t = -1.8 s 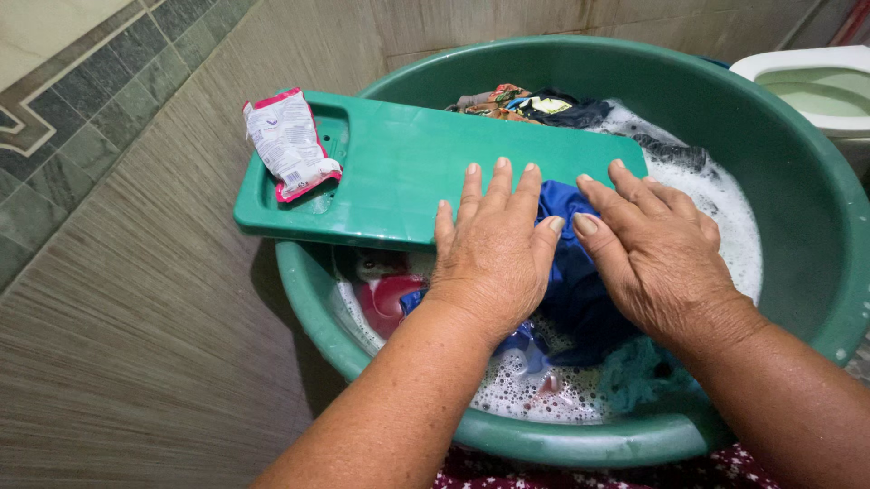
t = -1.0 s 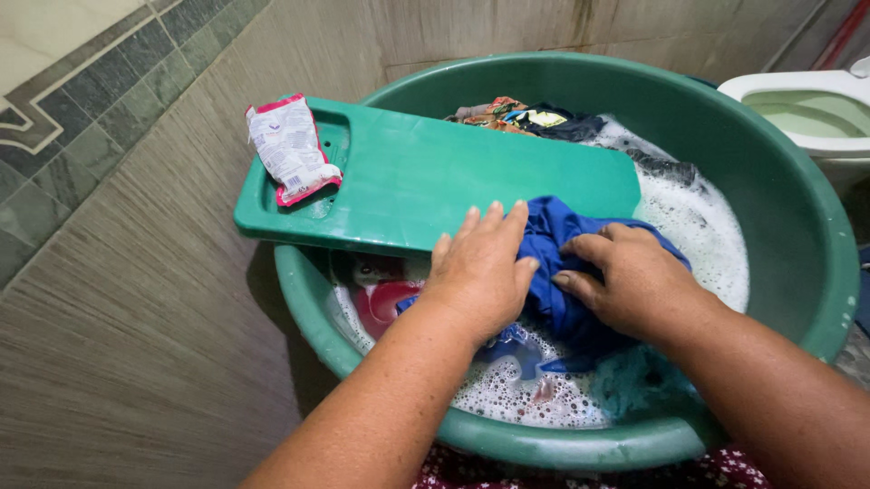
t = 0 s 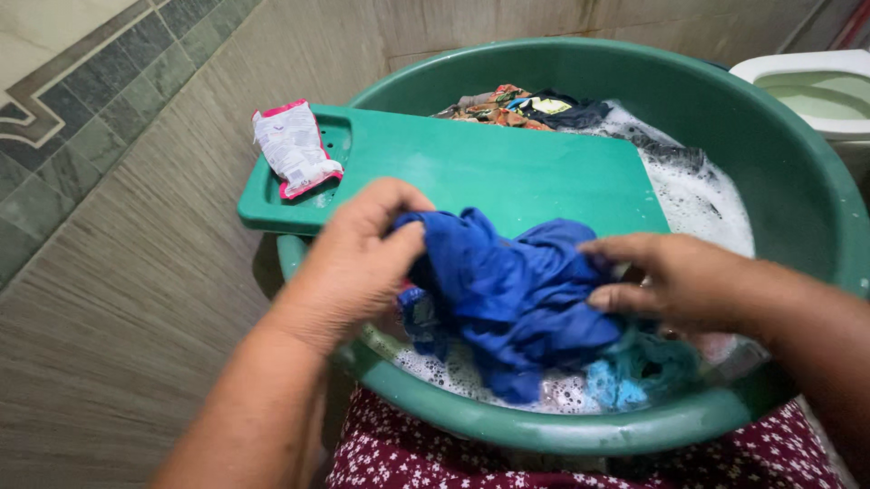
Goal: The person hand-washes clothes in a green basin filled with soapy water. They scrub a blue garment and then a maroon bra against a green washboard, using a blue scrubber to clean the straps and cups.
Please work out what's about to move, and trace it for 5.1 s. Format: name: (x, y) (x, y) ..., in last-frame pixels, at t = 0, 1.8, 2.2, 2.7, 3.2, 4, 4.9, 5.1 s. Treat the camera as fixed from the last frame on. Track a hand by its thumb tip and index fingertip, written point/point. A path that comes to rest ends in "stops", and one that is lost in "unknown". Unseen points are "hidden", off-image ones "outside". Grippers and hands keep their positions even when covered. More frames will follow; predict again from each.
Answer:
blue garment: (517, 292) (516, 262) (519, 302) (541, 293) (569, 276) (599, 300) (551, 319) (577, 266)
left hand: (420, 239)/(424, 228) (495, 185)/(549, 178) (523, 186)/(564, 191) (589, 157)/(574, 180) (533, 212)/(531, 224) (551, 177)/(595, 182) (556, 262)/(540, 260) (565, 137)/(562, 168)
right hand: (602, 300)/(586, 261) (531, 192)/(531, 176) (530, 187)/(532, 189) (587, 196)/(565, 189) (626, 213)/(610, 146) (547, 161)/(549, 167) (567, 292)/(552, 249) (608, 253)/(600, 236)

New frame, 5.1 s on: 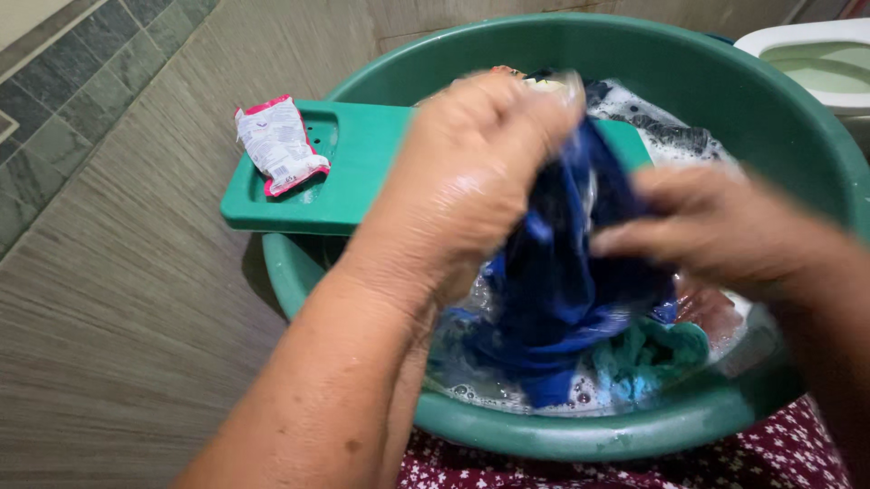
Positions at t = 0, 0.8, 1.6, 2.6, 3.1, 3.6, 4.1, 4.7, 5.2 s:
blue garment: (564, 258) (569, 329) (609, 247) (575, 322) (572, 289) (557, 269) (562, 320) (602, 297) (541, 226)
left hand: (544, 126)/(545, 158) (534, 173)/(581, 176) (595, 254)/(593, 226) (534, 182)/(576, 183) (550, 129)/(566, 183) (529, 165)/(536, 163) (503, 172)/(587, 174) (596, 189)/(599, 213) (514, 65)/(533, 83)
right hand: (598, 242)/(590, 224) (535, 180)/(577, 205) (685, 131)/(678, 89) (532, 169)/(549, 202) (578, 172)/(562, 188) (601, 220)/(584, 189) (534, 166)/(537, 200) (566, 113)/(578, 76) (566, 228)/(550, 196)

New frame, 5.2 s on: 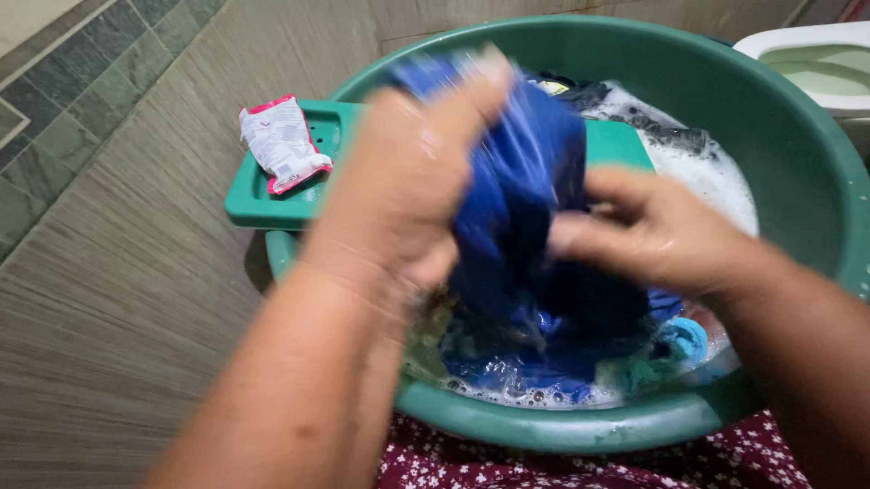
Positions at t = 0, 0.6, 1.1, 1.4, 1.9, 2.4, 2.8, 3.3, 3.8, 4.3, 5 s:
blue garment: (530, 231) (533, 303) (518, 310) (534, 309) (548, 266) (566, 232) (549, 167) (592, 206) (535, 233) (571, 211) (549, 178)
left hand: (499, 75)/(519, 93) (487, 205)/(544, 207) (455, 231)/(419, 237) (530, 310)/(507, 265) (542, 226)/(518, 155) (474, 236)/(479, 178) (480, 109)/(489, 72) (442, 186)/(480, 217) (416, 162)/(480, 165) (503, 128)/(518, 121) (457, 103)/(487, 123)
right hand: (556, 233)/(540, 200) (482, 181)/(504, 194) (510, 233)/(520, 211) (573, 309)/(566, 262) (603, 210)/(579, 185) (691, 152)/(682, 122) (536, 315)/(549, 202) (645, 128)/(669, 98) (580, 220)/(558, 206) (649, 124)/(567, 150) (617, 116)/(542, 139)

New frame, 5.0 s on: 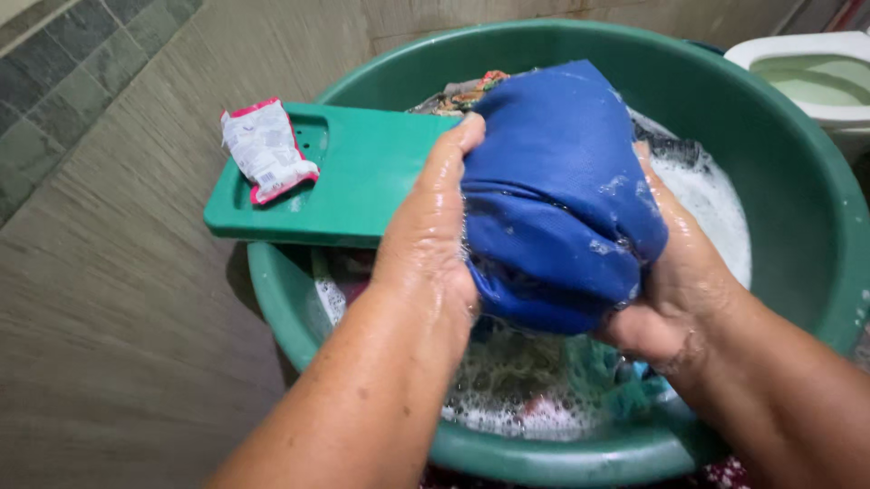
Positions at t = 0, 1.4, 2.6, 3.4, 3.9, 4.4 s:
blue garment: (557, 197) (512, 86) (539, 142) (541, 146) (535, 154) (493, 105)
left hand: (465, 117)/(495, 136) (432, 36)/(476, 53) (496, 52)/(447, 67) (495, 84)/(517, 93) (487, 82)/(518, 103) (375, 82)/(413, 109)
right hand: (632, 136)/(551, 155) (573, 37)/(551, 54) (540, 87)/(514, 118) (563, 70)/(528, 95) (554, 88)/(521, 112) (605, 55)/(584, 58)

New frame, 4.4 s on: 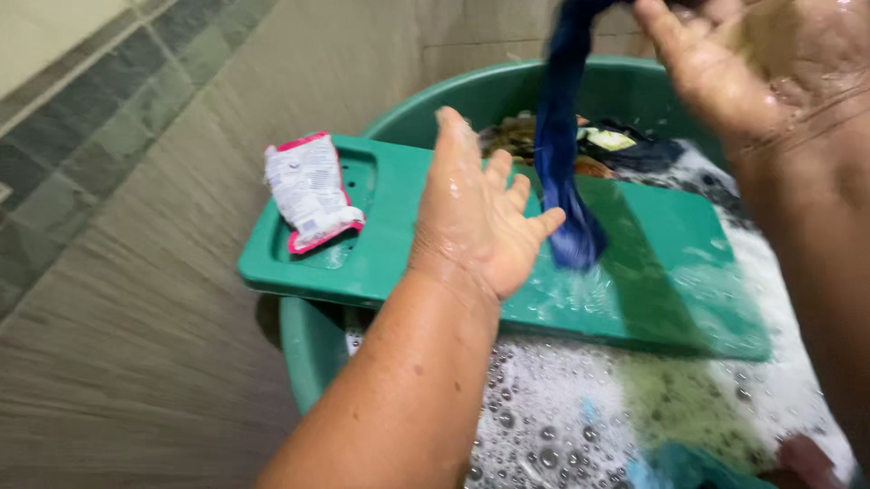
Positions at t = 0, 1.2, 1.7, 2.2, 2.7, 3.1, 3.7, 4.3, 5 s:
maroon bra: hidden (420, 344) (420, 344) (420, 344) (420, 344) (440, 329) (641, 418) (592, 389) (691, 385)
light blue mesh scrubber: (687, 469) (687, 469) (722, 440) (723, 478) outside stops
left hand: (445, 111)/(476, 134) (555, 273)/(563, 281) (618, 440)/(610, 387) (538, 429)/(551, 403) (531, 407)/(536, 375) (474, 388)/(475, 365) (632, 353)/(616, 332) (589, 246)/(582, 253) (568, 254)/(541, 236)
right hand: (712, 85)/(680, 85) (635, 468)/(616, 445) (686, 312)/(674, 306) (688, 424)/(661, 406) (653, 420)/(612, 392) (623, 432)/(593, 403) (682, 345)/(625, 311) (656, 296)/(652, 265) (712, 298)/(663, 261)

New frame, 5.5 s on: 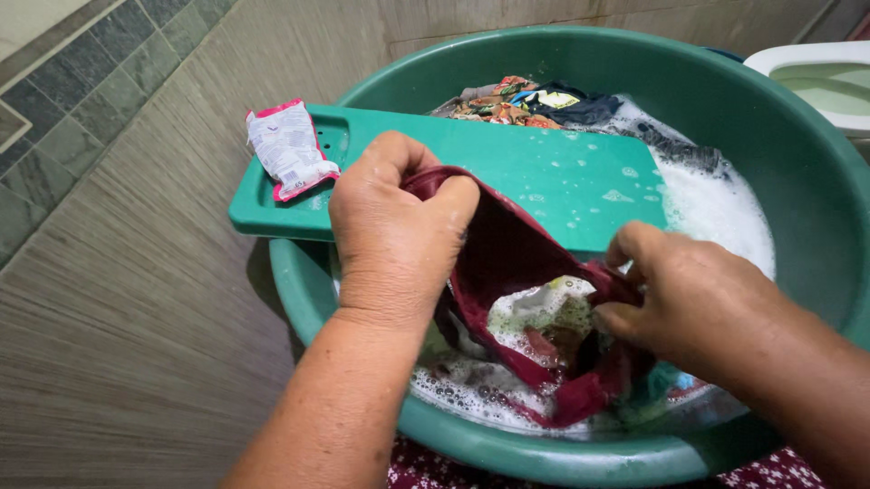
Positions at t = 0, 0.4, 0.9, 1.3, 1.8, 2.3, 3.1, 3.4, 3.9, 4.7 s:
maroon bra: (523, 278) (572, 243) (528, 228) (533, 230) (510, 251) (510, 242) (508, 226) (517, 221) (516, 108) (508, 96)
light blue mesh scrubber: (666, 384) (666, 384) (666, 384) (642, 356) (450, 178) (426, 179) (416, 168) (424, 163) (432, 131) (472, 84)
green plastic washboard: (458, 177) (458, 177) (458, 177) (458, 177) (458, 177) (458, 177) (458, 177) (453, 178) (450, 190) (441, 162)
left hand: (457, 185)/(440, 184) (449, 166)/(432, 159) (426, 170)/(405, 174) (420, 178)/(410, 179) (413, 184)/(410, 184) (404, 198)/(406, 196) (411, 204)/(403, 215) (413, 180)/(417, 193) (445, 196)/(450, 211) (456, 184)/(454, 185)
right hand: (612, 316)/(629, 270) (649, 166)/(624, 168) (632, 184)/(614, 170) (688, 351)/(643, 343) (467, 213)/(456, 172) (455, 189)/(432, 172) (449, 208)/(426, 185) (451, 208)/(428, 180) (477, 219)/(441, 192) (516, 168)/(475, 146)

